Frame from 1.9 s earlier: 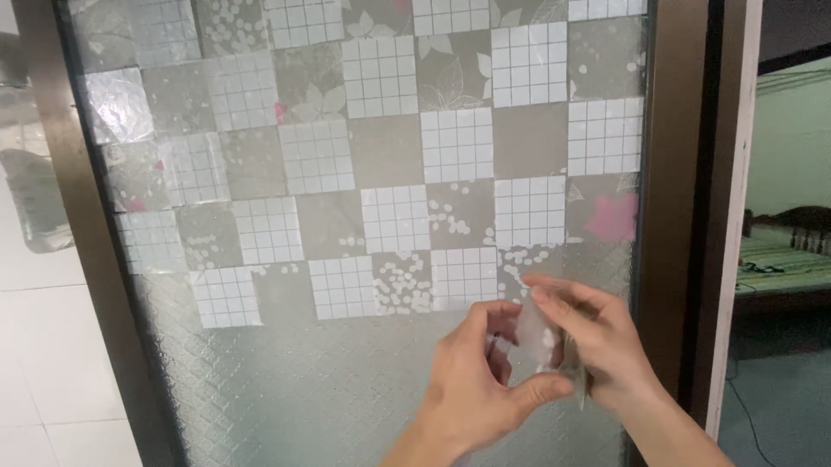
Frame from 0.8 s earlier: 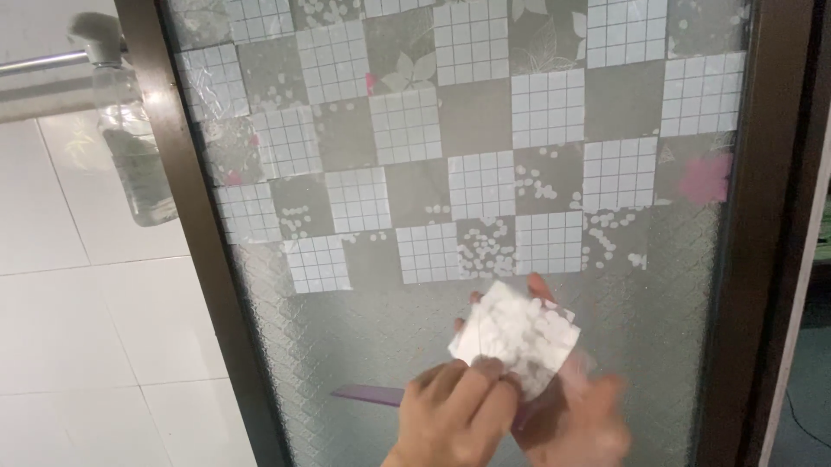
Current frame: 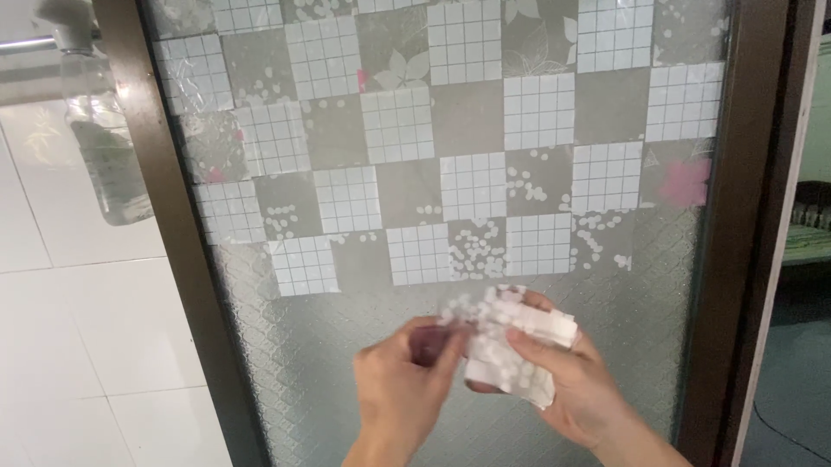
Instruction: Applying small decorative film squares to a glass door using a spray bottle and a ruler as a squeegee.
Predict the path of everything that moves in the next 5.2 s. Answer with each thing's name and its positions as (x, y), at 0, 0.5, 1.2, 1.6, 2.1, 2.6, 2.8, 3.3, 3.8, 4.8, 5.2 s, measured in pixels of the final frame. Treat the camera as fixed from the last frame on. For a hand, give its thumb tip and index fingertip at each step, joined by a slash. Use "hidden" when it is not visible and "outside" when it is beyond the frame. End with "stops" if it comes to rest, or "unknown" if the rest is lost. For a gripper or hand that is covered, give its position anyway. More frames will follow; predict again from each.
purple plastic ruler: (422, 357) (432, 357) (377, 413) (385, 419) (378, 421) (416, 409) (400, 398) (406, 403) (463, 415) (609, 243) (629, 224)
stack of decorative film squares: (513, 348) (508, 328) (494, 328) (482, 327) (492, 327) (510, 334) (529, 327) (504, 342) (549, 337) (686, 349) (682, 312)
left hand: (461, 332)/(448, 330) (491, 356)/(464, 338) (435, 330)/(405, 352) (454, 347)/(430, 344) (445, 353)/(432, 354) (470, 337)/(459, 342) (446, 307)/(439, 318) (469, 326)/(455, 346) (527, 328)/(508, 327) (647, 248)/(618, 230) (650, 238)/(629, 223)
right hand: (508, 338)/(499, 297) (483, 328)/(503, 293) (504, 317)/(500, 292) (479, 318)/(489, 292) (502, 315)/(505, 293) (520, 315)/(506, 298) (539, 311)/(516, 292) (513, 320)/(503, 295) (565, 327)/(551, 307) (699, 335)/(692, 332) (675, 302)/(693, 303)

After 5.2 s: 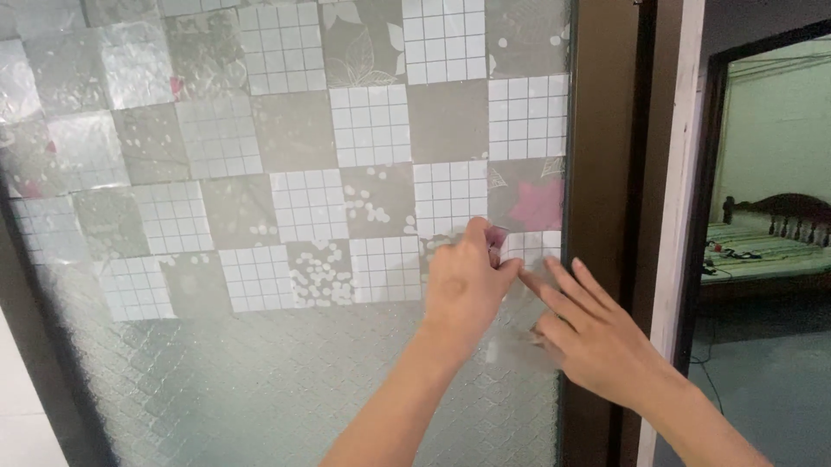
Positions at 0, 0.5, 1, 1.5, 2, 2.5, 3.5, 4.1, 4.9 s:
purple plastic ruler: (493, 246) (395, 362) (402, 346) (485, 280) (506, 277) (484, 363) (529, 298) (514, 261) (546, 360)
stack of decorative film squares: (543, 344) (542, 349) (552, 352) (557, 342) (563, 344) (569, 367) (583, 348) (590, 348) (599, 368)
left hand: (513, 262)/(494, 246) (500, 299)/(514, 261) (504, 291)/(513, 251) (492, 281)/(486, 266) (515, 285)/(509, 267) (512, 259)/(491, 281) (530, 293)/(507, 310) (520, 263)/(510, 272) (552, 255)/(533, 271)
right hand: (537, 333)/(554, 335) (549, 321)/(567, 326) (551, 326)/(569, 331) (552, 318)/(573, 317) (550, 324)/(574, 321) (566, 344)/(586, 348) (595, 334)/(620, 335) (595, 337)/(592, 319) (614, 355)/(611, 343)

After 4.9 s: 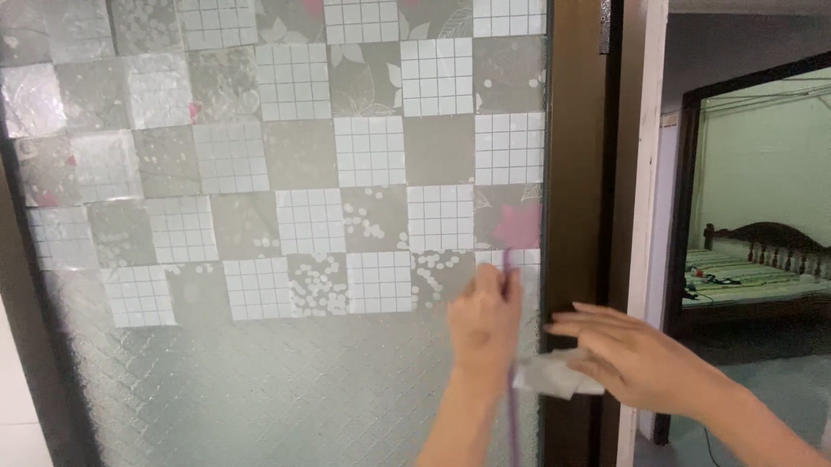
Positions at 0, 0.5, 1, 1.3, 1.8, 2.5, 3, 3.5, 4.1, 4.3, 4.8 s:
purple plastic ruler: (512, 370) (530, 370) (530, 366) (513, 378) (506, 293) (528, 403) (485, 393) (488, 393) (528, 393) (511, 400) (518, 377)
stack of decorative film squares: (558, 376) (581, 355) (582, 341) (581, 344) (580, 358) (584, 365) (564, 375) (560, 373) (581, 378) (573, 367) (568, 367)
left hand: (518, 272)/(501, 286) (535, 270)/(518, 287) (533, 274)/(517, 290) (534, 275)/(512, 289) (510, 290)/(489, 303) (535, 308)/(517, 320) (496, 303)/(479, 316) (516, 298)/(493, 310) (534, 297)/(516, 312) (522, 315)/(505, 328) (520, 300)/(500, 314)
right hand: (571, 364)/(570, 353) (587, 344)/(562, 314) (579, 327)/(563, 308) (580, 329)/(564, 309) (581, 344)/(560, 323) (584, 348)/(570, 331) (564, 366)/(582, 355) (567, 366)/(575, 354) (594, 373)/(587, 349) (583, 362)/(563, 330) (570, 359)/(557, 337)

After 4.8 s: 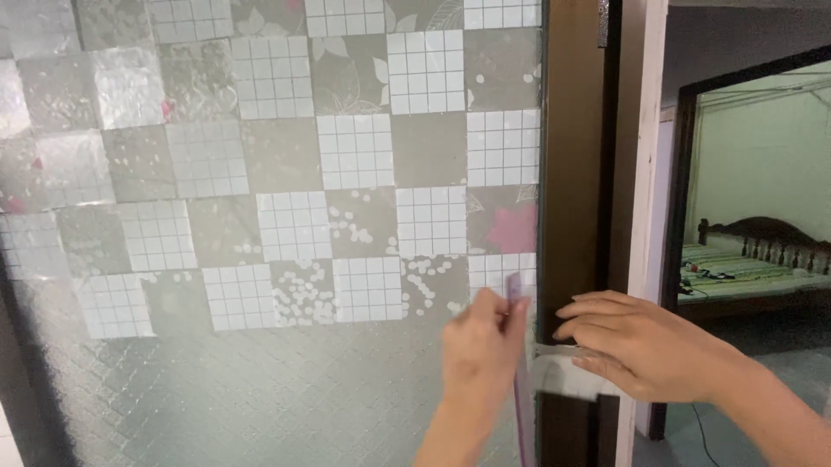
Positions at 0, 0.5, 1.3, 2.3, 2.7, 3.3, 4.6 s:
purple plastic ruler: (522, 383) (520, 379) (507, 367) (282, 389) (291, 384) (284, 391) (283, 391)
stack of decorative film squares: (574, 372) (573, 373) (536, 374) (472, 372) (468, 371) (469, 382) (463, 374)
left hand: (523, 303)/(503, 318) (515, 300)/(501, 311) (504, 286)/(496, 291) (312, 346)/(308, 340) (310, 353)/(308, 344) stops
right hand: (576, 364)/(562, 341) (573, 365)/(567, 346) (554, 358)/(546, 335) (478, 356)/(502, 356) (474, 353)/(496, 352) (473, 370)/(502, 376) (469, 357)/(493, 363)

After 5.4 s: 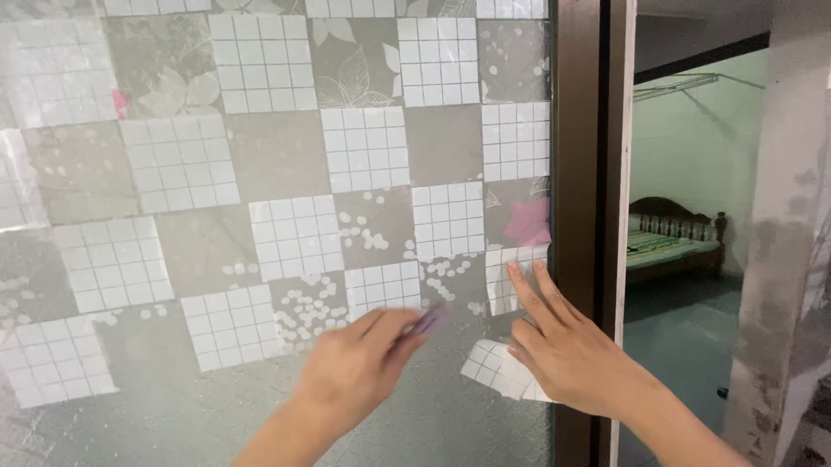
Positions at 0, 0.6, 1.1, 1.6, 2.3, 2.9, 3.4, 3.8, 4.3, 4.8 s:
purple plastic ruler: (415, 331) (397, 316) (404, 317) (408, 336) (418, 360) (420, 264) (430, 296) (429, 282) (383, 301) (386, 326)
stack of decorative film squares: (506, 371) (553, 396) (566, 394) (565, 390) (559, 379) (555, 389) (556, 388) (554, 382) (558, 370) (552, 366)
left hand: (419, 337)/(420, 321) (489, 274)/(485, 285) (486, 279)/(491, 288) (485, 291)/(490, 299) (490, 304)/(495, 300) (501, 244)/(517, 230) (506, 257)/(521, 251) (518, 246)/(516, 229) (472, 249)/(462, 248) (469, 288)/(479, 291)
right hand: (512, 353)/(535, 351) (555, 370)/(569, 365) (558, 372)/(579, 365) (558, 363)/(578, 358) (560, 354)/(574, 352) (571, 362)/(567, 365) (573, 359)/(563, 356) (564, 362)/(562, 357) (560, 338)/(569, 335) (553, 345)/(570, 338)

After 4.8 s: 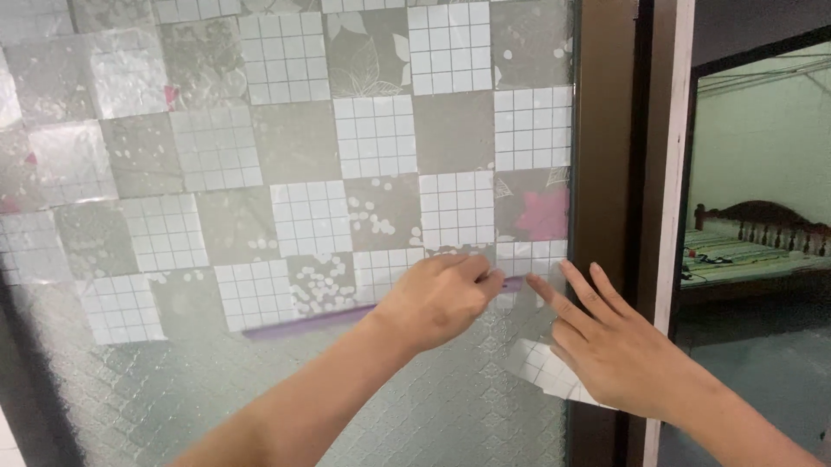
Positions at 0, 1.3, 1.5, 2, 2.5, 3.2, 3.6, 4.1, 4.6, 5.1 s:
purple plastic ruler: (383, 311) outside outside (99, 432) (189, 346) outside outside outside (3, 271) outside
stack of decorative film squares: (552, 371) (274, 414) (254, 413) (252, 421) (250, 403) (156, 399) (304, 371) (490, 332) (512, 341) (549, 355)
clear spray bottle with white trigger: hidden outside outside outside outside outside outside (4, 148) outside (275, 435)
left hand: (469, 282)/(479, 285) (234, 410)/(234, 389) (215, 418)/(218, 381) (213, 413)/(232, 367) (185, 355)/(202, 343) (14, 394)/(146, 327) outside outside outside (270, 397)/(304, 354)
right hand: (554, 348)/(577, 344) (284, 410)/(298, 394) (277, 405)/(292, 388) (259, 425)/(274, 407) (262, 402)/(288, 365) (184, 399)/(195, 372) (290, 374)/(300, 359) (495, 329)/(485, 324) (577, 370)/(552, 366) (573, 334)/(559, 338)

